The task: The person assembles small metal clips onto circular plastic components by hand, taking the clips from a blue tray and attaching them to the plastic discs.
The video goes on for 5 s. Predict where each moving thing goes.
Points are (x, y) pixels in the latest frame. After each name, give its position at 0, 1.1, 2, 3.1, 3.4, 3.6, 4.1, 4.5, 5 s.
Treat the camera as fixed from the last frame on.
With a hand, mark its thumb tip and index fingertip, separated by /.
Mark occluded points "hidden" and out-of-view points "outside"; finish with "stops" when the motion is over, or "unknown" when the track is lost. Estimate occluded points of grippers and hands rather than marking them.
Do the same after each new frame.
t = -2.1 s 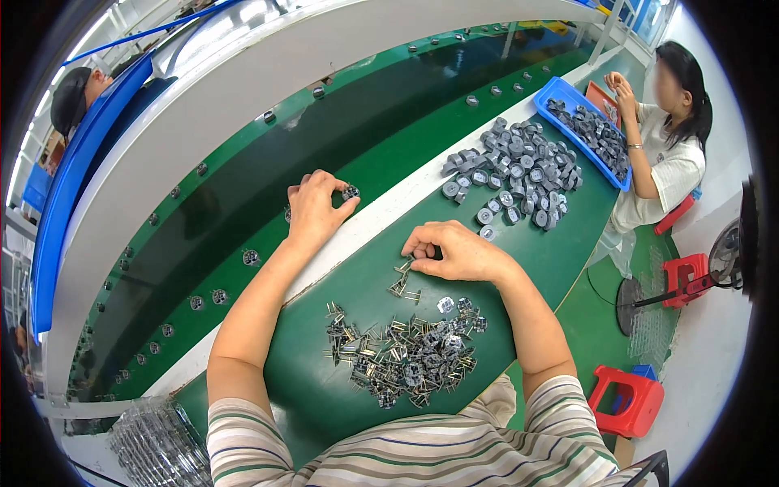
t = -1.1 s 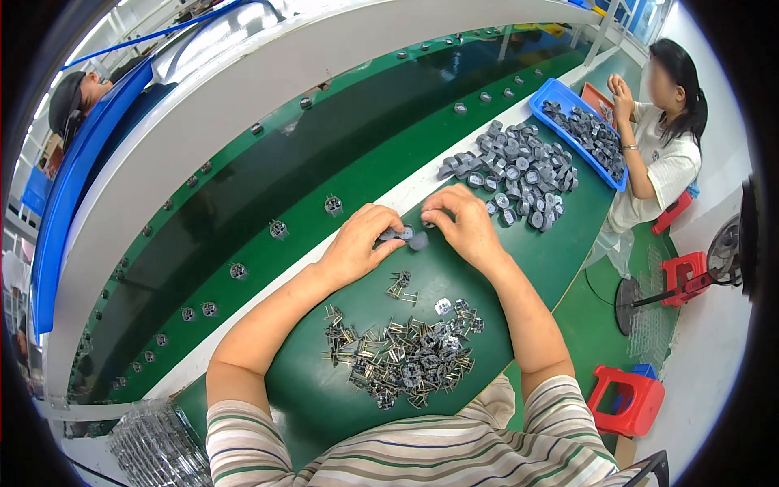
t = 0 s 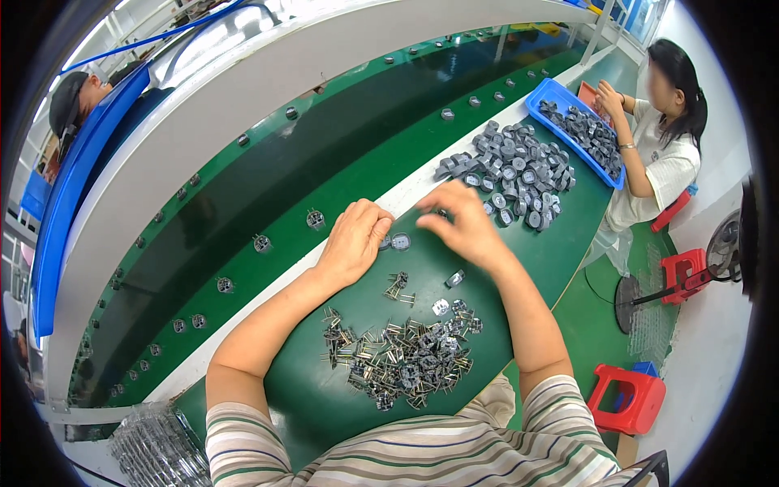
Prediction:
grey plastic disc: (385, 242) (382, 245) (329, 206) (313, 222) stops
grey plastic disc: (400, 242) (400, 242) (400, 242) (412, 264) (407, 303) (405, 301) (408, 243) (402, 239) (384, 225)
pronged metal clip: hidden (400, 244) (333, 203) (313, 221) stops
pronged metal clip: hidden (398, 280) (395, 274) (420, 239) (420, 237) (420, 236) (423, 235) hidden hidden
pronged metal clip: hidden hidden hidden (391, 296) (391, 296) (396, 286) (411, 260) (410, 249) (412, 241)
left hand: (394, 233)/(386, 222) (405, 259)/(399, 237) (337, 215)/(329, 202) (394, 262)/(403, 253) (398, 278)/(419, 276) (397, 305)/(416, 290) (406, 256)/(409, 237) (396, 250)/(405, 229) (392, 235)/(392, 223)
right hand: (422, 229)/(422, 211) (406, 238)/(411, 235) (405, 284)/(404, 272) (424, 235)/(430, 230) (424, 232)/(431, 229) (425, 231)/(431, 228) (421, 224)/(420, 216) (425, 229)/(422, 215) (417, 246)/(424, 240)

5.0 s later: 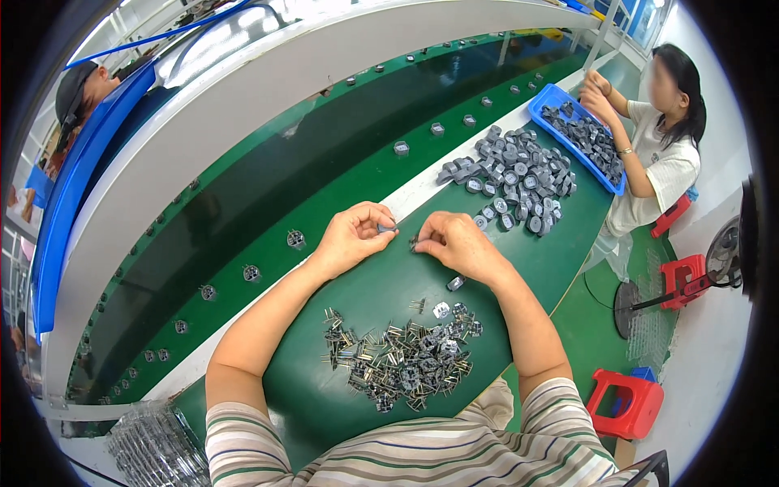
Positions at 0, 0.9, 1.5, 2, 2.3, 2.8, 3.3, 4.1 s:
grey plastic disc: (386, 228) (399, 254) (398, 260) (397, 261) (395, 261) (356, 226) (272, 257) (272, 257)
pronged metal clip: hidden (435, 227) (401, 256) (401, 260) (399, 259) (361, 225) (317, 217) (317, 217)
pronged metal clip: (414, 243) (401, 231) (401, 231) (401, 231) (401, 231) (401, 231) (401, 231) (401, 250)
pronged metal clip: (417, 306) (417, 306) (417, 306) (417, 306) (417, 306) (417, 306) (397, 282) (397, 281)
left hand: (394, 238)/(394, 226) (402, 275)/(405, 248) (401, 273)/(395, 251) (401, 274)/(393, 254) (403, 275)/(394, 254) (366, 238)/(361, 221) (394, 245)/(399, 219) (403, 257)/(400, 253)
right hand: (419, 249)/(426, 243) (436, 216)/(434, 209) (412, 255)/(412, 249) (412, 257)/(415, 249) (413, 257)/(416, 250) (429, 298)/(425, 288) (411, 276)/(412, 264) (434, 239)/(438, 230)

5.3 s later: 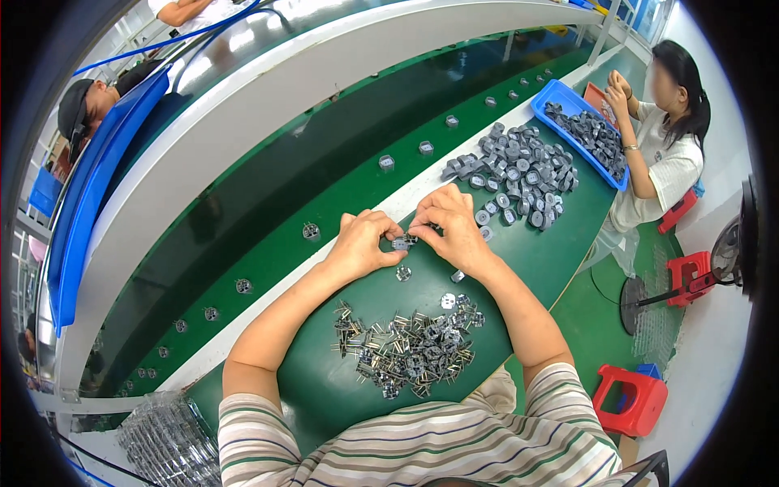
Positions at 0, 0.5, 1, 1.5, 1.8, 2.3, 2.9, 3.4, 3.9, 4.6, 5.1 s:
grey plastic disc: (400, 243) (398, 248) (356, 210) (332, 219) (315, 226) stops
grey plastic disc: (458, 276) (459, 276) (461, 275) (405, 248) (405, 250) (405, 253) (294, 251) (254, 280) (202, 320) stops
grey plastic disc: (386, 163) (386, 163) (386, 163) (386, 163) (386, 163) (386, 163) (386, 163) (386, 163) (355, 194) (403, 249) (402, 248)
pronged metal clip: (409, 239) (403, 246) (361, 208) (341, 213) (328, 217) (328, 217) hidden hidden hidden hidden hidden
pronged metal clip: (403, 273) (403, 273) (403, 273) (403, 273) (403, 277) (408, 252) (302, 248) (267, 270) (227, 296) stops
pronged metal clip: hidden hidden (435, 224) (435, 224) (435, 224) (435, 224) (435, 224) (437, 221) (437, 227) (406, 248) (406, 247)
left hand: (400, 254)/(395, 237) (405, 259)/(397, 239) (363, 222)/(356, 210) (368, 225)/(369, 204) (401, 263)/(401, 243) (404, 266)/(400, 247) (309, 262)/(302, 246) (252, 273)/(243, 250) (358, 202)/(355, 190) (409, 262)/(400, 241) (410, 263)/(399, 243)
right hand: (416, 234)/(420, 227) (410, 241)/(412, 233) (463, 287)/(453, 269) (409, 241)/(410, 235) (408, 275)/(407, 266) (417, 250)/(417, 244) (450, 220)/(450, 206) (453, 226)/(446, 207) (437, 225)/(441, 218) (410, 245)/(416, 238) (412, 244)/(419, 239)

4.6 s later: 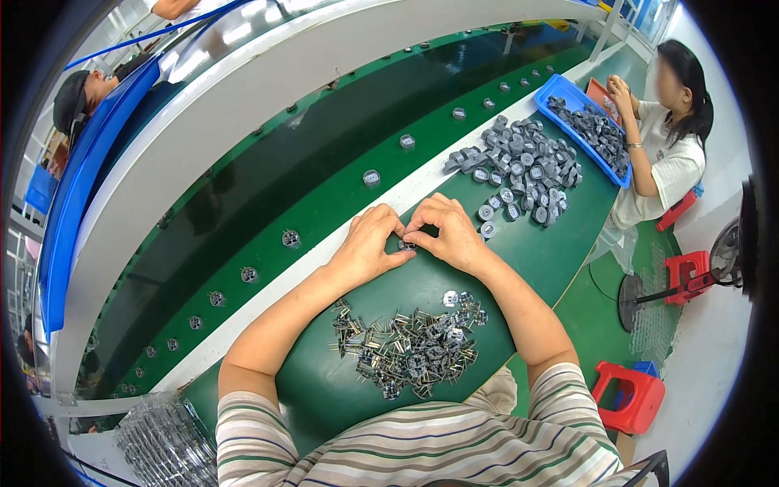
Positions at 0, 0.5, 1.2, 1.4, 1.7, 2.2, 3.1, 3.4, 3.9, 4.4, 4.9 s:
grey plastic disc: (407, 246) (406, 245) (403, 252) (341, 217) (319, 209) (289, 238) stops
grey plastic disc: (371, 178) (371, 178) (371, 178) (371, 178) (371, 178) (379, 215) (396, 234) (375, 219) (356, 212) (334, 205) (334, 205)
grey plastic disc: (407, 141) (407, 141) (407, 141) (407, 141) (407, 141) (407, 141) (407, 141) (407, 141) (407, 141) (427, 225) (425, 228)
pronged metal clip: (408, 243) (408, 243) (405, 245) (347, 211) (321, 206) (300, 217) (300, 217) (300, 217) hidden hidden hidden
pronged metal clip: hidden hidden hidden hidden (438, 291) (428, 224) (393, 232) (383, 215) (358, 209) (334, 203) (334, 203)
pronged metal clip: hidden hidden hidden hidden hidden (412, 248) (412, 248) (412, 248) (418, 249) (422, 225) (421, 229)
left hand: (409, 258)/(400, 235) (409, 258)/(398, 238) (403, 252)/(393, 233) (354, 222)/(343, 207) (334, 213)/(324, 191) (381, 222)/(377, 207) (404, 249)/(399, 227) (388, 230)/(380, 213) (358, 190)/(346, 169) (412, 243)/(409, 223) (417, 246)/(412, 226)
right hand: (410, 239)/(416, 233) (412, 239)/(420, 234) (428, 253)/(430, 235) (484, 323)/(473, 281) (444, 290)/(438, 265) (432, 222)/(428, 213) (409, 229)/(410, 223) (420, 237)/(417, 230) (418, 256)/(420, 251) (426, 225)/(428, 220) (423, 227)/(429, 221)

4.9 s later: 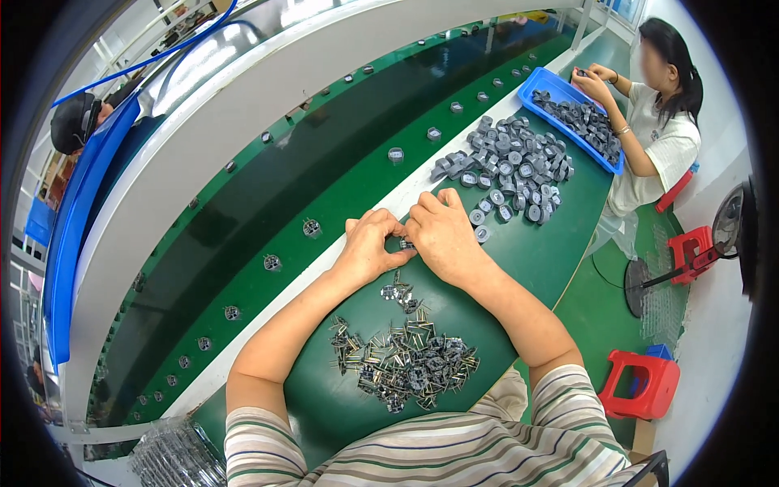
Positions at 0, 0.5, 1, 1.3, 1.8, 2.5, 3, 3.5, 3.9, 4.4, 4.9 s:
grey plastic disc: (405, 243) (349, 206) (301, 237) stops
grey plastic disc: (481, 234) (468, 249) (416, 227) (408, 223) (383, 222) (382, 223) (386, 225) (404, 250) (406, 243) (434, 255) (403, 262)
grey plastic disc: (476, 217) (468, 223) (433, 234) (448, 216) (430, 218) (449, 202) stops
pronged metal clip: (408, 242) (351, 204) (332, 211) (332, 211) (332, 211) hidden hidden hidden hidden hidden hidden
pronged metal clip: hidden hidden hidden (389, 270) (389, 270) (389, 270) (418, 249) (424, 244) (408, 242) (442, 243) (417, 259)
left hand: (410, 258)/(403, 238) (356, 215)/(347, 201) (410, 248)/(410, 217) (406, 232)/(405, 220) (391, 223)/(389, 214) (392, 227)/(387, 213) (397, 238)/(395, 218) (405, 270)/(399, 239) (418, 263)/(404, 238) (429, 275)/(415, 254) (414, 270)/(415, 242)
right hand: (414, 238)/(420, 232) (459, 241)/(471, 215) (420, 237)/(413, 218) (440, 223)/(434, 209) (423, 229)/(421, 211) (401, 269)/(401, 261) (423, 247)/(426, 240) (424, 238)/(428, 233) (412, 237)/(416, 235) (445, 233)/(447, 236) (417, 244)/(420, 247)

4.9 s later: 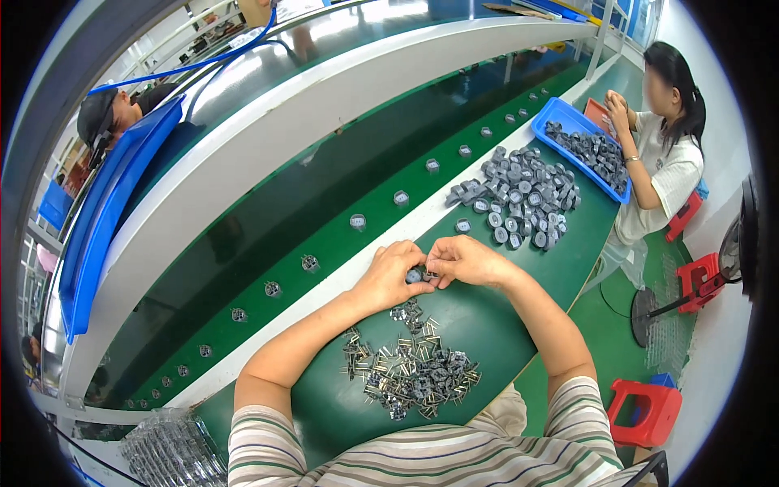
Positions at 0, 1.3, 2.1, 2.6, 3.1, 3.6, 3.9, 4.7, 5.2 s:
grey plastic disc: (357, 222) (362, 223) (410, 256) (324, 232) (319, 238) (312, 246) stops
grey plastic disc: (400, 198) (400, 198) (400, 198) (400, 198) (366, 224) (406, 255) (410, 258) (402, 254) (351, 231)
pronged metal clip: (428, 274) (434, 256) (416, 253) (327, 231) (321, 237) (312, 245) stops
pronged metal clip: hidden (395, 312) (395, 312) (395, 312) (388, 309) (440, 251) (423, 259) (405, 252) hidden
left hand: (425, 286)/(428, 259) (360, 233)/(355, 219) (412, 269)/(405, 251) (327, 241)/(319, 231) (363, 241)/(355, 221) (406, 270)/(402, 253) (411, 274)/(403, 255) (406, 267)/(398, 251) (363, 237)/(356, 217)
right hand: (429, 261)/(432, 264) (428, 253)/(427, 255) (415, 252)/(417, 246) (426, 296)/(406, 294) (397, 308)/(401, 300) (444, 250)/(445, 245) (426, 254)/(430, 248) (429, 266)/(420, 262) (425, 288)/(412, 278)

